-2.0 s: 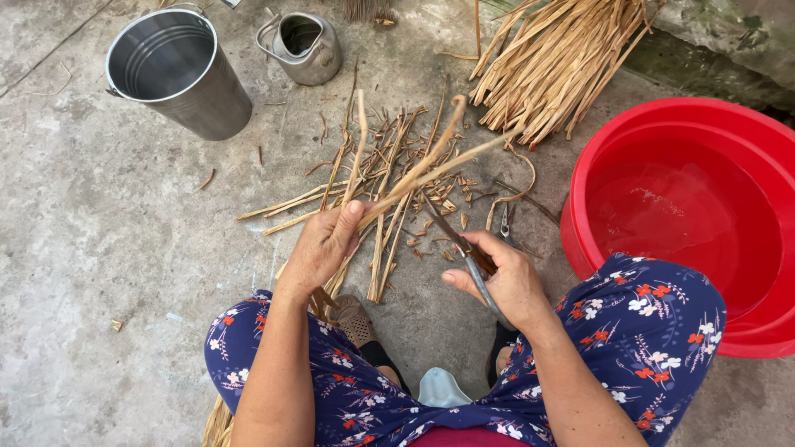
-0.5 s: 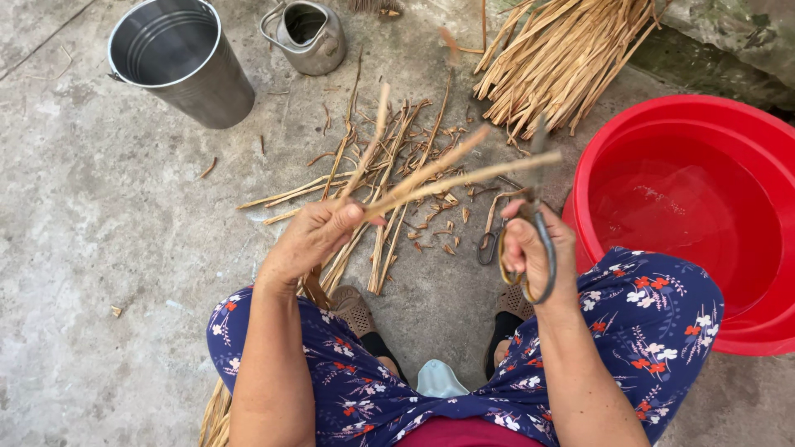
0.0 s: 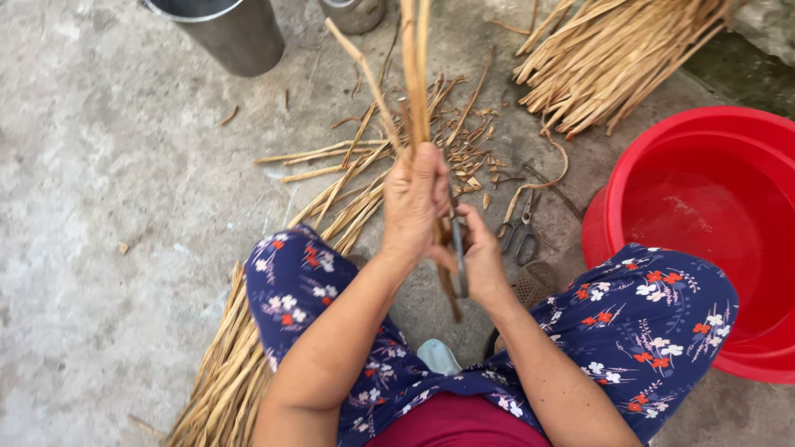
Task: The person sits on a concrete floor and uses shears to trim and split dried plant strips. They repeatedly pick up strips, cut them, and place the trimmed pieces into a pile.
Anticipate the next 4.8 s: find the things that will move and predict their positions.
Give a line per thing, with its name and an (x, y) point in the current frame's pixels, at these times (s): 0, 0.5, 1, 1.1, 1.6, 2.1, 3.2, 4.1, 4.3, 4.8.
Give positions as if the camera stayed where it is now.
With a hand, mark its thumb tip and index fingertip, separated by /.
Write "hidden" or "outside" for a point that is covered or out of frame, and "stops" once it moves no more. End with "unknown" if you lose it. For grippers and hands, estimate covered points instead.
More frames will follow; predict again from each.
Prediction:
large metal shears: (457, 238) (550, 173) (600, 217) (589, 219) (568, 194) (543, 210) (524, 216) (532, 217) (534, 215) (552, 201)
small bunch of dried plant strips: (420, 155) (531, 197) (113, 333) (157, 351) hidden hidden hidden hidden hidden hidden
thick bunch of dried plant strips: hidden hidden hidden hidden hidden (393, 202) (397, 199) (342, 154) (345, 170) (361, 124)
left hand: (427, 147)/(443, 168) (520, 274)/(518, 241) (90, 330)/(111, 321) (130, 353)/(151, 347) (215, 368)/(253, 376) (376, 250)/(375, 243) (377, 227)/(370, 211) (368, 187)/(363, 177) (384, 210)/(383, 205) (351, 88)/(366, 94)
right hand: (419, 247)/(440, 205) (501, 218)/(518, 188) (606, 187)/(577, 196) (591, 189)/(571, 187) (545, 194)/(549, 182) (522, 221)/(525, 203) (504, 230)/(509, 211) (512, 227)/(516, 207) (513, 228)/(518, 208) (514, 226)/(539, 191)

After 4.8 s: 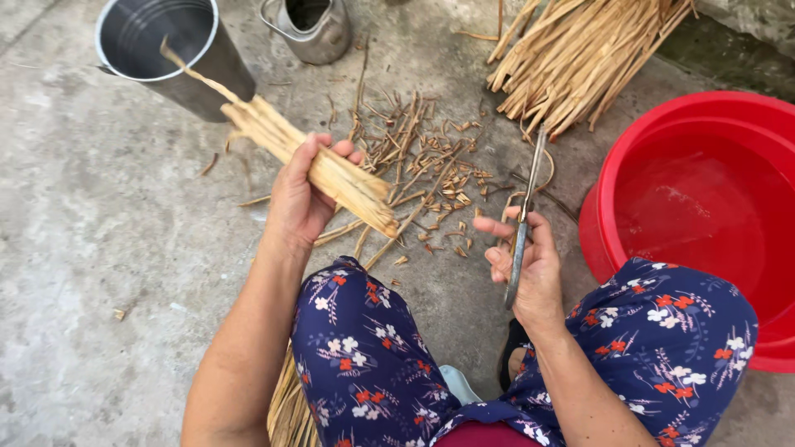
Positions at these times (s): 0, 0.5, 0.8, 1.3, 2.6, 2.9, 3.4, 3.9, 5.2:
large metal shears: (523, 221) (557, 226) (573, 204) (578, 206) (557, 215) (578, 215) (565, 219) (551, 223) (464, 252)
thick bunch of dried plant strips: (325, 171) (471, 246) (494, 256) (457, 256) (452, 263) (447, 265) (435, 253) (446, 260) (408, 253)
left hand: (311, 138)/(327, 139) (445, 212)/(479, 219) (477, 300)/(460, 224) (457, 252)/(493, 256) (460, 257)/(473, 252) (453, 250)/(465, 245) (449, 244)/(440, 228) (473, 271)/(472, 256) (426, 235)/(427, 226)
right hand: (489, 251)/(509, 211) (482, 264)/(521, 207) (514, 245)/(529, 200) (520, 241)/(553, 198) (513, 234)/(539, 203) (528, 234)/(557, 203) (517, 233)/(548, 210) (506, 253)/(537, 211) (436, 293)/(462, 225)

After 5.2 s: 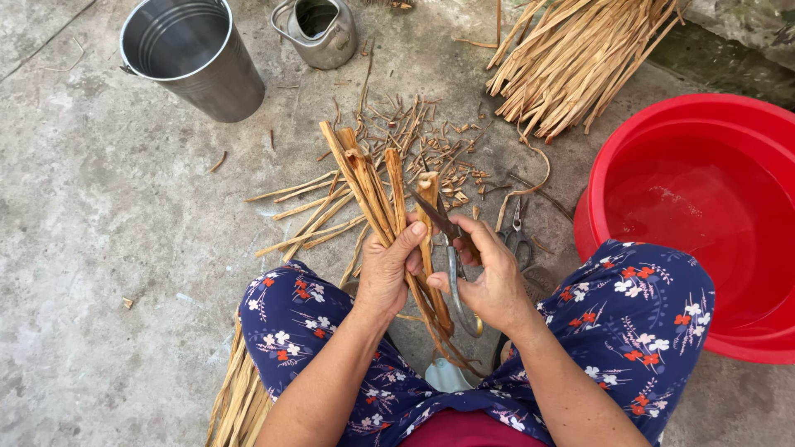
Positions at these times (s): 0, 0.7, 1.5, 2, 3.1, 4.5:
large metal shears: (453, 242) (461, 234) (534, 211) (545, 207) (532, 215) (475, 235)
thick bunch of dried plant strips: (400, 242) (410, 243) (444, 251) (449, 254) (438, 257) (404, 250)
left hand: (418, 226)/(419, 218) (433, 233)/(436, 226) (465, 254)/(472, 247) (455, 261)/(472, 246) (454, 262)/(458, 246) (431, 245)/(424, 239)
right hand: (426, 281)/(451, 217) (442, 265)/(462, 220) (478, 233)/(506, 202) (489, 229)/(514, 198) (485, 239)/(505, 203) (445, 261)/(456, 224)

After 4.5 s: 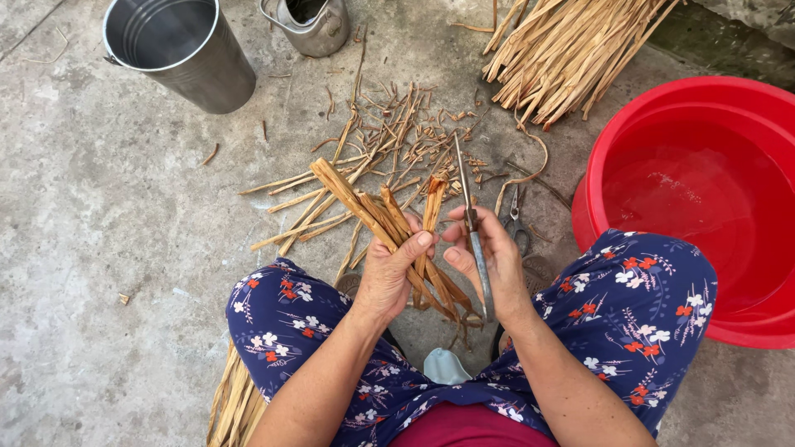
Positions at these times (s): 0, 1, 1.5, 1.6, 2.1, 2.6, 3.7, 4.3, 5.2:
large metal shears: (472, 226) (464, 238) (467, 237) (466, 236) (508, 214) (523, 214) (507, 219) (455, 237) (468, 243)
thick bunch of dried plant strips: (400, 242) (397, 242) (388, 243) (388, 243) (406, 248) (437, 241) (425, 253) (395, 235) (405, 236)
left hand: (427, 237)/(420, 230) (424, 235)/(429, 224) (413, 235)/(417, 228) (414, 234)/(415, 226) (424, 232)/(430, 225) (459, 248)/(454, 239) (455, 253)/(454, 240) (413, 224)/(416, 217) (427, 225)/(430, 218)
right hand: (442, 253)/(452, 215) (440, 265)/(440, 225) (441, 266)/(447, 224) (443, 266)/(448, 226) (463, 236)/(482, 205) (472, 232)/(501, 200) (462, 239)/(486, 202) (426, 269)/(455, 214) (435, 251)/(451, 225)

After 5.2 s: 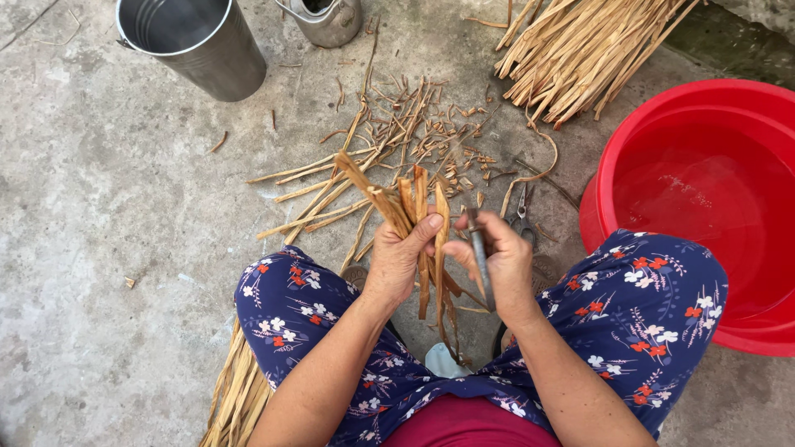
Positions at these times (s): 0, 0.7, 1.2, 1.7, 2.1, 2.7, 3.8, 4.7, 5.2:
large metal shears: (476, 238) (517, 213) (513, 231) (517, 221) (528, 223) (540, 202) (461, 237) (498, 245) (546, 234)
thick bunch of dried plant strips: (412, 230) (436, 231) (450, 238) (439, 228) (445, 226) (444, 252) (421, 237) (432, 249) (384, 212)
left hand: (436, 219)/(438, 212) (452, 232)/(443, 215) (461, 251)/(450, 218) (444, 235)/(437, 197) (448, 237)/(435, 193) (465, 248)/(469, 231) (439, 223)/(435, 208) (465, 255)/(458, 232) (401, 195)/(407, 185)
right hand: (442, 245)/(459, 220) (485, 223)/(508, 181) (493, 235)/(500, 194) (478, 242)/(501, 199) (475, 235)/(504, 202) (494, 223)/(510, 189) (430, 260)/(456, 220) (486, 273)/(490, 215) (504, 239)/(517, 191)

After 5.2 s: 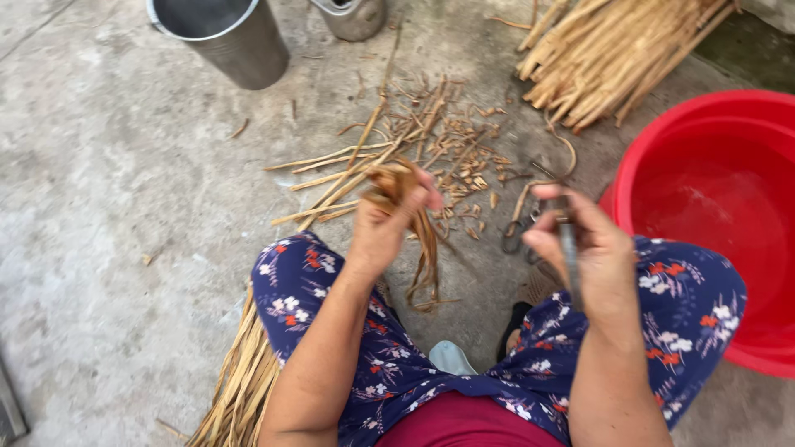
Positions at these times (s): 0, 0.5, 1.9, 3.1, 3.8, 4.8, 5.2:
large metal shears: (565, 236) (484, 212) (432, 231) (488, 211) (491, 210) (515, 197) (533, 195)
thick bunch of dried plant strips: (404, 205) (49, 199) (396, 166) (375, 165) (382, 168) (402, 182) (397, 183)
left hand: (422, 189)/(428, 180) outside (396, 130)/(414, 116) (402, 169)/(405, 169) (403, 179)/(410, 176) (412, 210)/(419, 209) (408, 206)/(409, 204)
right hand: (522, 239)/(539, 192) (472, 236)/(449, 199) (414, 247)/(422, 213) (464, 233)/(477, 204) (469, 228)/(483, 202) (484, 211)/(492, 194) (498, 215)/(512, 187)

